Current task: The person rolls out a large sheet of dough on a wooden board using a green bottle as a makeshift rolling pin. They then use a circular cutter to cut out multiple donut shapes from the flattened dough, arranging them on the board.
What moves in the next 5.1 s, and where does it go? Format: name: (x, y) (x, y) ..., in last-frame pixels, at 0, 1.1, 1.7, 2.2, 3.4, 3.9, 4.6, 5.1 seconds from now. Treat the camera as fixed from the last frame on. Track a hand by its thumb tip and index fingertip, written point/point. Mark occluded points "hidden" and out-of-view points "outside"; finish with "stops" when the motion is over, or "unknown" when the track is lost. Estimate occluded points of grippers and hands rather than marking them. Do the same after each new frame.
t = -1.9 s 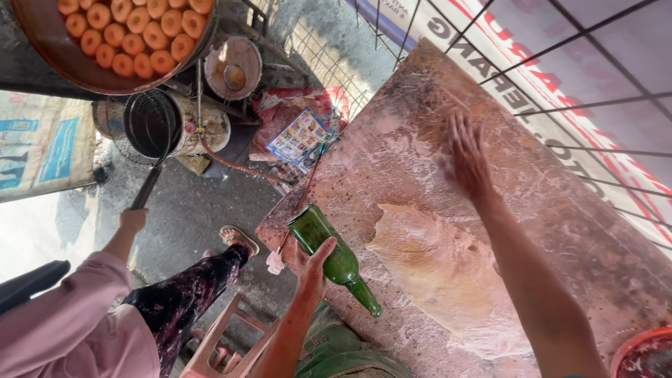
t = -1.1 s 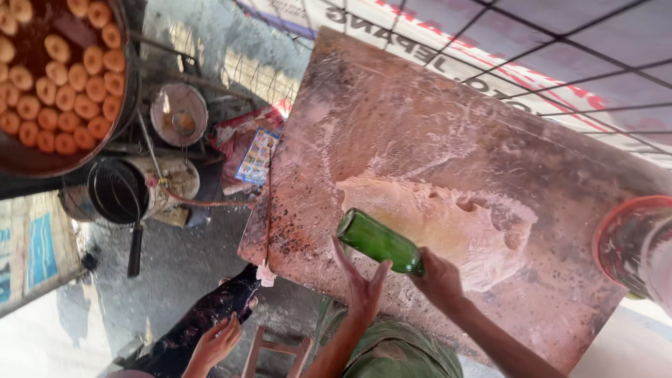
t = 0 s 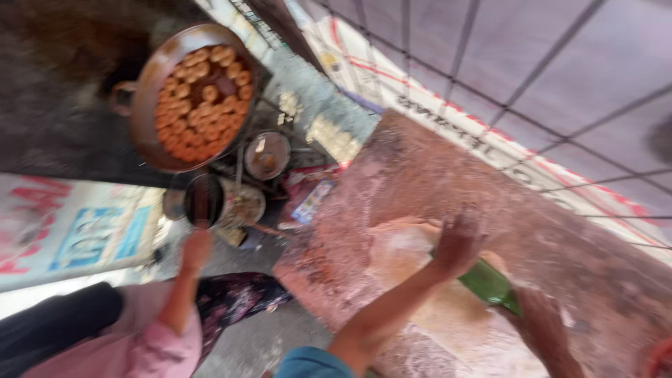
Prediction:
green glass bottle: (483, 281) (568, 329) outside outside (411, 323) (402, 325) (437, 278) (387, 241)
left hand: (481, 246)/(472, 219) (586, 292)/(567, 287) (548, 377)/(542, 361) (505, 370)/(493, 354) (438, 310)/(449, 278) (464, 371)/(490, 345) (500, 311)/(531, 288) (422, 242)/(440, 213)
right hand: (493, 312)/(510, 296) (570, 370)/(597, 359) outside outside (407, 350)/(430, 346) (393, 372)/(416, 367) (415, 318)/(437, 320) (376, 273)/(400, 271)

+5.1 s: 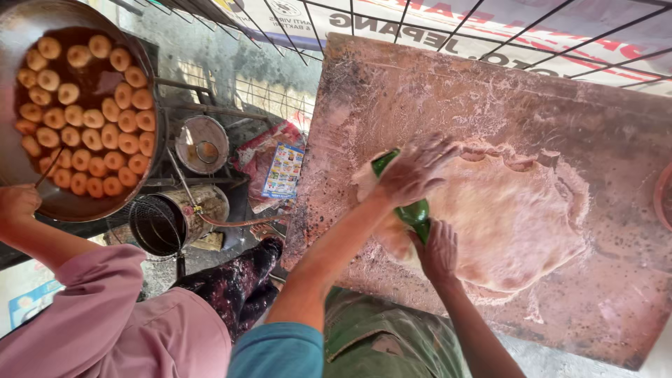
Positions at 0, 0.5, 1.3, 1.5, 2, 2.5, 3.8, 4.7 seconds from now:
green glass bottle: (405, 197) (386, 219) (410, 250) (400, 261) (356, 254) (444, 221) (601, 199) (628, 226)
left hand: (443, 185)/(451, 150) (389, 195)/(386, 181) (451, 241)/(453, 208) (412, 258)/(407, 226) (353, 270)/(344, 243) (442, 203)/(439, 176) (609, 166)/(613, 140) (652, 199)/(657, 170)
right hand: (405, 231)/(426, 219) (392, 248)/(414, 235) (415, 281)/(434, 272) (401, 286)/(418, 273) (375, 282)/(392, 268) (452, 245)/(471, 228) (587, 227)/(629, 204) (607, 260)/(635, 249)

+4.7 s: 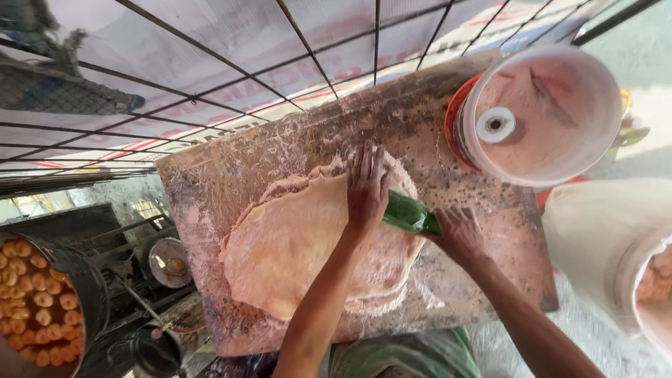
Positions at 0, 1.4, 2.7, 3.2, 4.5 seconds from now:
green glass bottle: (401, 212) (389, 288) (332, 305) (293, 320) (241, 295)
left hand: (387, 189)/(377, 166) (374, 276)/(366, 264) (347, 285)/(337, 258) (322, 299)/(312, 271) (242, 290)/(227, 267)
right hand: (420, 242)/(436, 221) (411, 303)/(418, 277) (353, 331)/(362, 311) (312, 351)/(324, 332) (264, 321)/(272, 302)

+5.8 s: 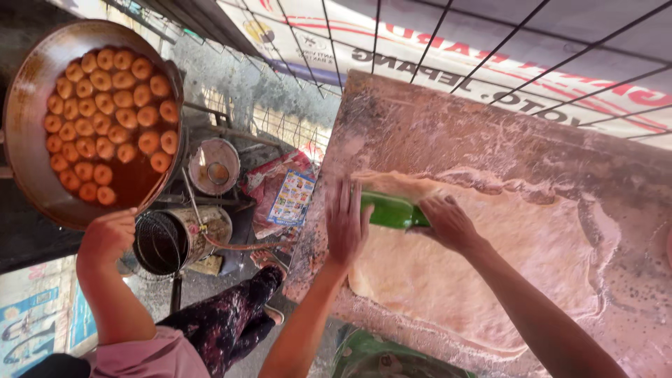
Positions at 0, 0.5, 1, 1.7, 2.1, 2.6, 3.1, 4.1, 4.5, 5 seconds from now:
green glass bottle: (388, 211) (429, 207) (487, 218) (535, 237) (588, 217) (641, 238) outside (581, 315) (666, 351) (541, 352)
left hand: (373, 201)/(357, 175) (413, 212)/(406, 182) (478, 210)/(481, 183) (532, 246)/(537, 216) (609, 186)/(625, 160) outside outside (595, 323)/(625, 311) outside (555, 362)/(587, 359)
right hand: (410, 231)/(419, 205) (440, 238)/(456, 218) (481, 250)/(502, 236) (535, 270)/(557, 250) (566, 244)/(591, 235) (617, 268)/(648, 257) outside (546, 347)/(558, 346) (608, 357)/(624, 369) (504, 373)/(511, 371)

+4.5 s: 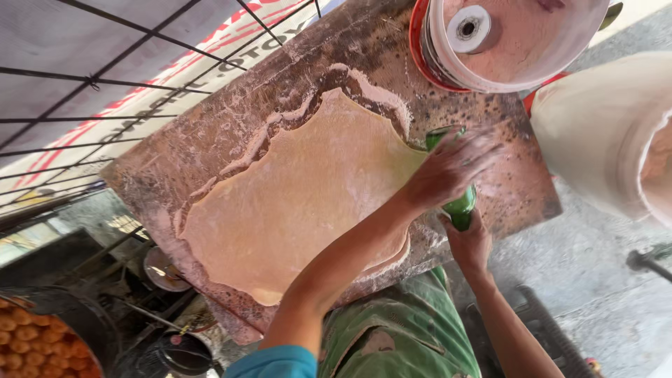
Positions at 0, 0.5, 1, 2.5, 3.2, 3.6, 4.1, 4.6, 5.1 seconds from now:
green glass bottle: (452, 184) (382, 265) (442, 223) (313, 303) (261, 287) (280, 312) (277, 287) (278, 318) (277, 330)
left hand: (479, 174)/(498, 149) (381, 271)/(393, 251) (488, 204)/(508, 179) (306, 318)/(296, 289) (255, 301)/(235, 280) (291, 307)/(274, 281) (286, 276)/(258, 259) (261, 292)/(229, 287) (286, 352)/(264, 349)
right hand: (440, 217)/(461, 213) (379, 300)/(392, 289) (438, 257)/(460, 251) (332, 327)/(347, 310) (293, 305)/(304, 284) (310, 337)/(320, 318) (314, 304)/(319, 283) (319, 314)/(317, 292) (305, 326)/(300, 302)

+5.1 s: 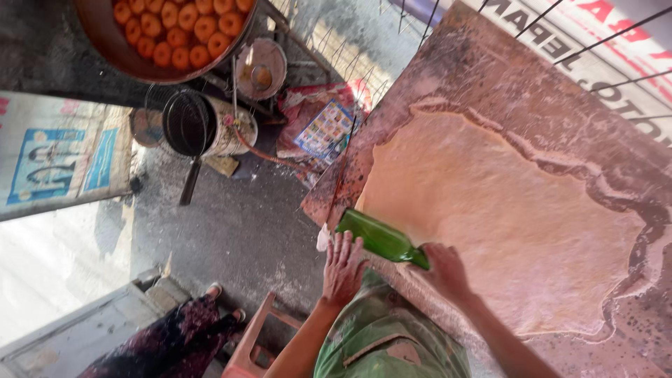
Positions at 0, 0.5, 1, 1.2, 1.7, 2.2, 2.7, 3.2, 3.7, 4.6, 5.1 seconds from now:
green glass bottle: (380, 238) (445, 139) (500, 109) (473, 188) (547, 133) (578, 162) (599, 213) (651, 246) outside (603, 305) (599, 341)
left hand: (366, 259)/(357, 235) (435, 123)/(429, 88) (491, 80)/(498, 44) (458, 196)/(467, 167) (540, 106)/(557, 83) (615, 114)/(628, 85) (612, 196)/(652, 171) (650, 232)/outside outside (621, 301)/(661, 301) outside
right hand: (407, 268)/(422, 249) (461, 172)/(479, 152) (498, 149)/(521, 130) (486, 223)/(506, 206) (530, 176)/(558, 169) (568, 196)/(603, 178) (567, 241)/(608, 237) (595, 271)/(610, 276) outside (574, 327)/(576, 335) (551, 347)/(544, 351)

